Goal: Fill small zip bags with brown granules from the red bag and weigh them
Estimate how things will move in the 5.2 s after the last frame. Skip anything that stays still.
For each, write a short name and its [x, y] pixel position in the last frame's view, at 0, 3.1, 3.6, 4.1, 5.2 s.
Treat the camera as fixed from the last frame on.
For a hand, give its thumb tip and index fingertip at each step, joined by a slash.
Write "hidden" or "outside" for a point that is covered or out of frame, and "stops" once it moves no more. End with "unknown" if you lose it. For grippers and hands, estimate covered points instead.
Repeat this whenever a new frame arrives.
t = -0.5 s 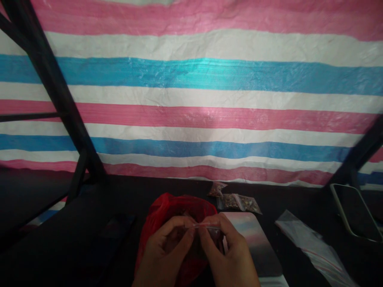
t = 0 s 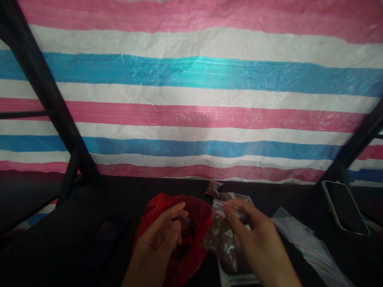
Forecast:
small clear zip bag of brown granules: [221, 231] [210, 242] [201, 221] [191, 226] [190, 222]
left hand: [180, 217]/[183, 210] [201, 240]/[193, 262] [171, 217]/[166, 241] [174, 235]/[186, 225] [180, 222]/[184, 211]

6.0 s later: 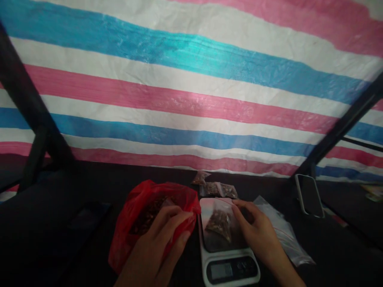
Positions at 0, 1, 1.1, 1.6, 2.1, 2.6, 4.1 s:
small clear zip bag of brown granules: [219, 222] [219, 222] [219, 222] [217, 223] [147, 217] [118, 206] [110, 207]
left hand: [184, 227]/[193, 215] [163, 223]/[174, 216] [161, 226]/[173, 216] [180, 240]/[187, 223] [157, 209]/[157, 198] [129, 191]/[129, 192] [119, 190]/[122, 192]
right hand: [234, 204]/[231, 204] [241, 204]/[238, 199] [239, 204]/[236, 200] [237, 207]/[237, 201] [177, 197]/[171, 192] [161, 211]/[148, 206] [159, 213]/[145, 211]

